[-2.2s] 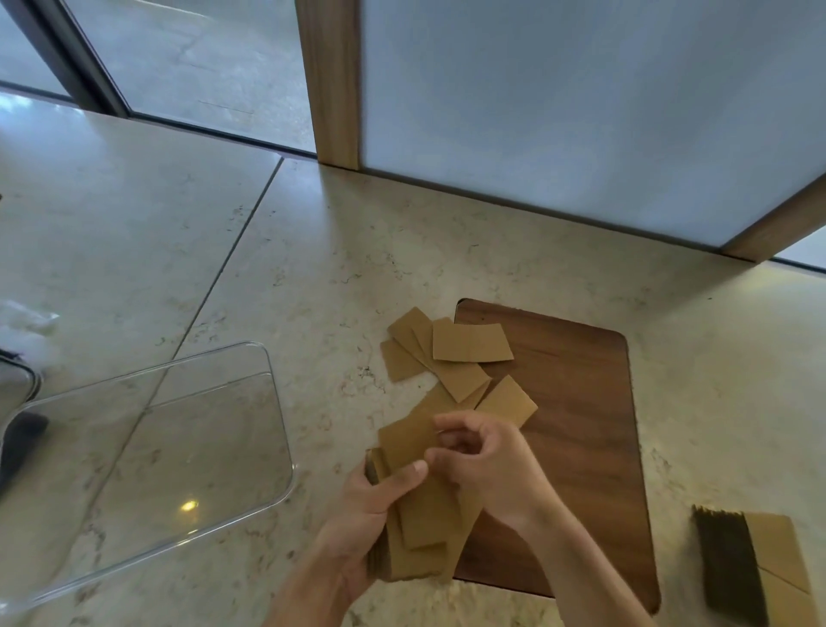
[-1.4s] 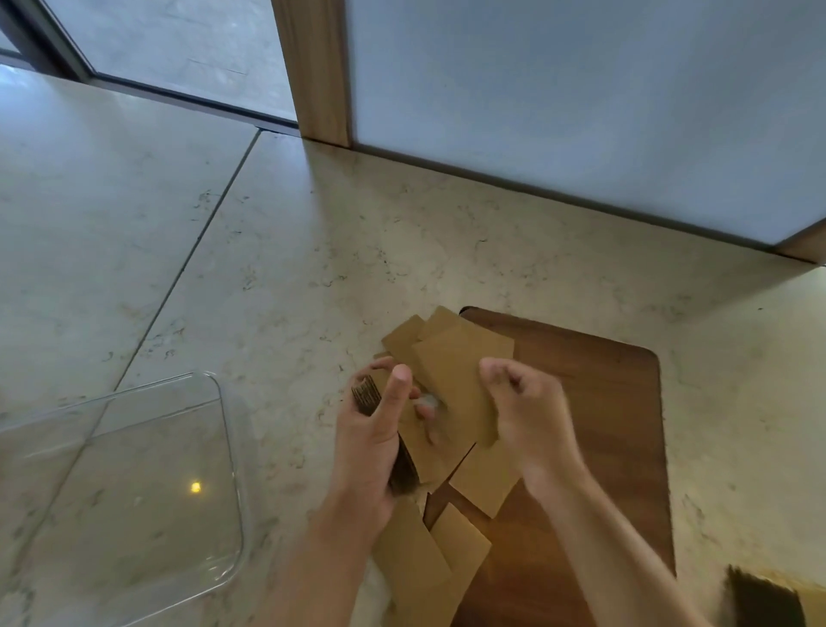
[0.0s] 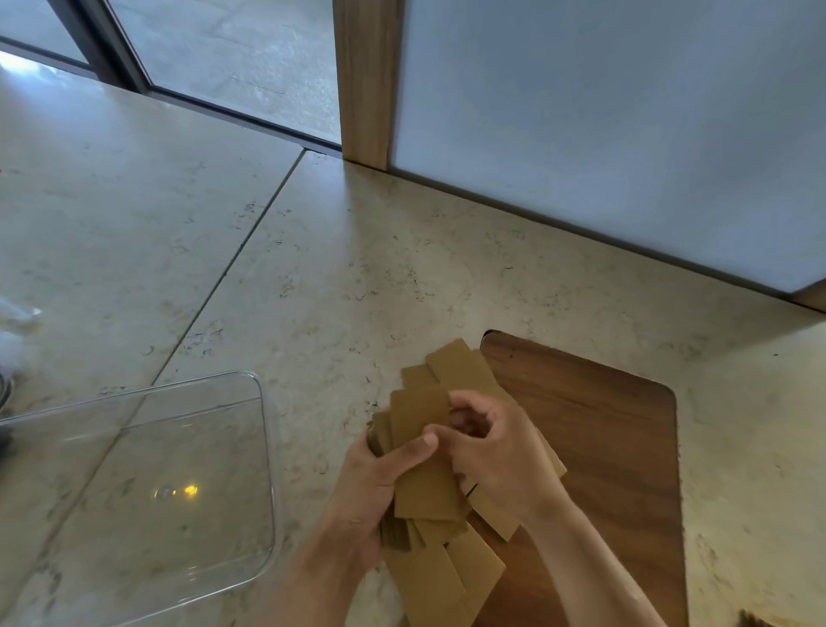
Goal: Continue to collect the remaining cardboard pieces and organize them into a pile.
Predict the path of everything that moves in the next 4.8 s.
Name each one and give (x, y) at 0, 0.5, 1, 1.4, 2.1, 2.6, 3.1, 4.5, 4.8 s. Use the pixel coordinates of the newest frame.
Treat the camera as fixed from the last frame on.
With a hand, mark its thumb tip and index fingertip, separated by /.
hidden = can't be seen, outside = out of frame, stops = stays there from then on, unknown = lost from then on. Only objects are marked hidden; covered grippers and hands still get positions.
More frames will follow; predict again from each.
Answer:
stack of cardboard sleeves: (403, 485) (392, 464) (417, 512) (414, 521) (413, 505) (413, 470) (384, 456) (408, 472) (415, 476)
brown cardboard piece: (463, 371) (498, 379) (445, 456) (443, 459) (462, 436) (428, 465) hidden hidden hidden
brown cardboard piece: (418, 378) (418, 378) (418, 378) (418, 378) (418, 378) (418, 378) (444, 382) (423, 440) (433, 444)
left hand: (443, 443)/(434, 419) (385, 399)/(394, 392) (444, 423)/(474, 447) (440, 424)/(484, 451) (440, 429)/(459, 422) (403, 406)/(427, 404) (381, 417)/(377, 381) (395, 416)/(426, 411) (402, 419)/(419, 398)
right hand: (423, 425)/(431, 398) (505, 391)/(513, 377) (435, 432)/(447, 364) (432, 456)/(442, 379) (459, 420)/(473, 363) (463, 453)/(441, 434) (429, 390)/(488, 363) (434, 488)/(421, 439) (446, 482)/(433, 434)

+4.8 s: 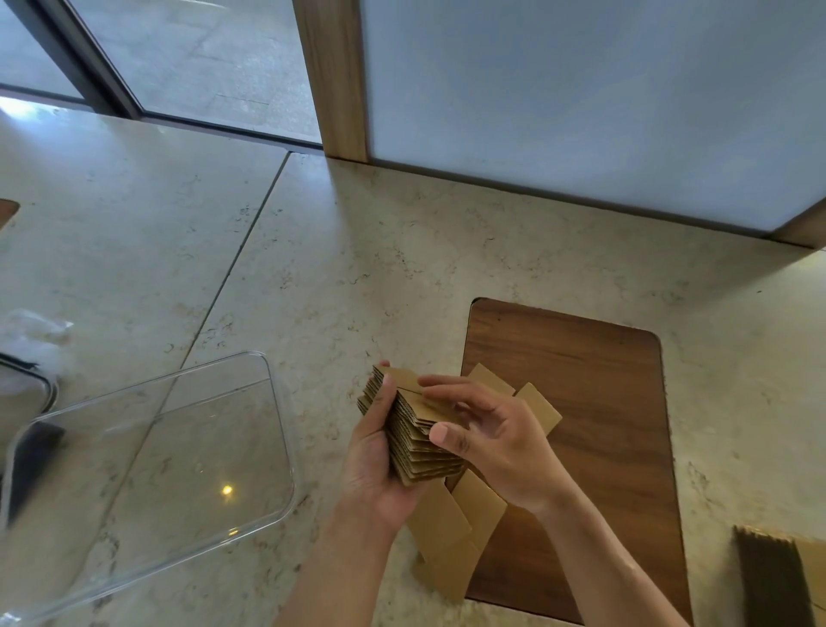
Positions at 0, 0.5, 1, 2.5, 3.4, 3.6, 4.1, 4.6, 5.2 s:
stack of cardboard sleeves: (410, 424) (398, 413) (389, 403) (419, 425) (441, 440) (437, 453) (426, 485) (426, 533) (379, 522)
brown cardboard piece: (423, 394) (471, 387) (513, 381) (481, 393) (459, 424) (460, 434) hidden hidden hidden
brown cardboard piece: (538, 410) (538, 410) (538, 410) (538, 410) (538, 410) (538, 410) (525, 456) (516, 486) (385, 554)
left hand: (395, 378)/(410, 359) (392, 367)/(407, 374) (381, 370)/(373, 354) (455, 406)/(433, 359) (447, 401)/(449, 371) (448, 419)/(448, 392) (422, 435)/(420, 403) (449, 500)/(432, 437) (401, 504)/(386, 444)
right hand: (434, 422)/(423, 387) (437, 405)/(438, 401) (577, 362)/(573, 362) (474, 395)/(460, 376) (492, 412)/(465, 402) (497, 412)/(471, 410) (493, 450)/(537, 416) (506, 452)/(558, 401) (462, 421)/(480, 423)

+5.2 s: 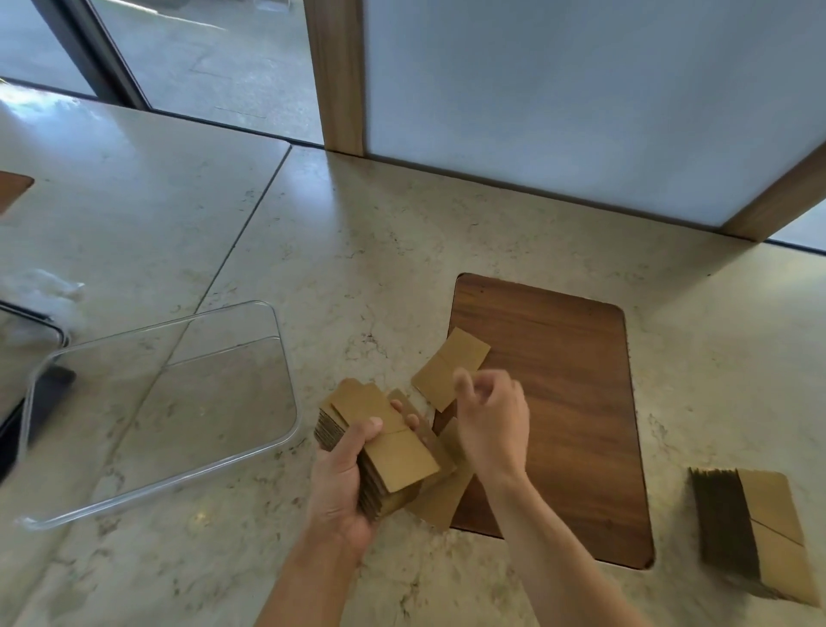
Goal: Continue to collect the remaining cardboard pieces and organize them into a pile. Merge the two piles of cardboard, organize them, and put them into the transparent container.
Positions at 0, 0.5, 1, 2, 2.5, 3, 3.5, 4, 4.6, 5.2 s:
stack of cardboard sleeves: (374, 447) (354, 464) (337, 528) (361, 525) (384, 506) (418, 486) (510, 438) (531, 435) (635, 508) outside
brown cardboard piece: (450, 367) (454, 348) (349, 515) hidden hidden hidden hidden hidden hidden hidden
brown cardboard piece: (426, 437) (426, 437) (400, 421) (370, 509) hidden hidden hidden hidden hidden hidden
brown cardboard piece: (447, 489) (447, 489) (447, 489) (446, 467) (483, 457) (426, 449) hidden hidden hidden hidden
left hand: (396, 423)/(380, 388) (364, 422)/(349, 395) (361, 504)/(352, 461) (373, 515)/(370, 471) (395, 485)/(390, 446) (452, 478)/(417, 419) (504, 455)/(469, 400) (507, 402)/(508, 391) (618, 399)/(618, 446) (740, 447)/(708, 472)
right hand: (449, 367)/(466, 374) (451, 361)/(463, 354) (386, 451)/(419, 410) (421, 490)/(481, 428) (499, 450)/(508, 426) (438, 470)/(447, 443) (515, 479)/(514, 429) (572, 423)/(571, 401) (618, 508)/(626, 471) outside

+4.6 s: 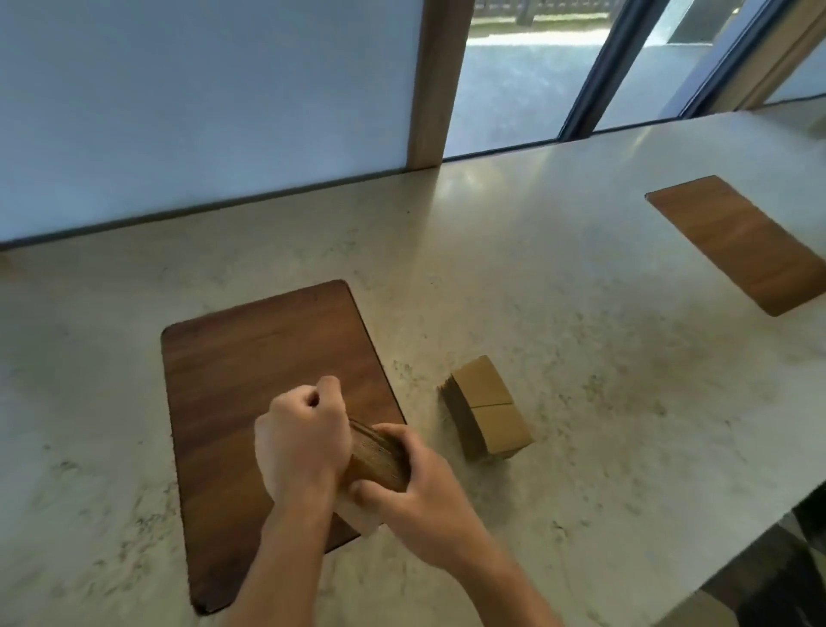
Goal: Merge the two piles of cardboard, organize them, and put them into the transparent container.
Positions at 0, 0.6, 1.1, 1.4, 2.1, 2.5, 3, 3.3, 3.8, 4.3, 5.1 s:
stack of cardboard sleeves: (370, 468) (512, 371) (501, 376) (510, 383) (499, 393) (374, 413) (298, 439) (301, 433) (326, 427) stops
second stack of cardboard sleeves: (485, 410) (485, 410) (492, 430) (513, 442) (510, 444) (376, 370) (290, 399) (295, 394) (320, 382) stops
left hand: (325, 376)/(341, 419) (433, 359)/(448, 382) (458, 339)/(507, 364) (447, 341)/(494, 362) (463, 361)/(489, 385) (334, 411)/(380, 391) (321, 457)/(260, 370) (315, 475)/(283, 377) (323, 470)/(289, 373) (326, 481)/(275, 365) (324, 477)/(295, 376)
right hand: (342, 486)/(357, 437) (525, 385)/(522, 358) (509, 389)/(515, 371) (521, 367)/(508, 382) (499, 401)/(482, 411) (387, 458)/(387, 346) (316, 479)/(275, 364) (317, 469)/(280, 360) (344, 455)/(334, 343) (352, 458)/(333, 345) (347, 454)/(320, 358)

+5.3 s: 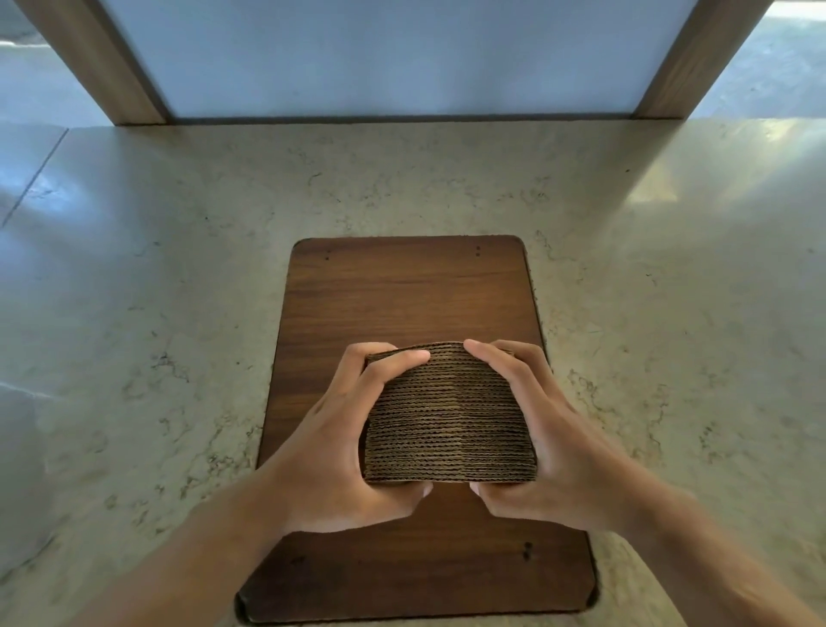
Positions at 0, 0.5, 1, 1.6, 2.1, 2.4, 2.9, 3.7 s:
stack of cardboard sleeves: (449, 437) (421, 390) (310, 466) (36, 562) outside outside outside outside
second stack of cardboard sleeves: (448, 374) (435, 358) (326, 399) outside outside outside outside outside
left hand: (430, 492)/(429, 353) (403, 409)/(350, 301) (276, 432)/(317, 388) outside/(96, 456) outside outside outside outside
right hand: (466, 487)/(468, 341) (435, 481)/(448, 344) (315, 531)/(364, 405) outside/(108, 479) outside outside outside outside

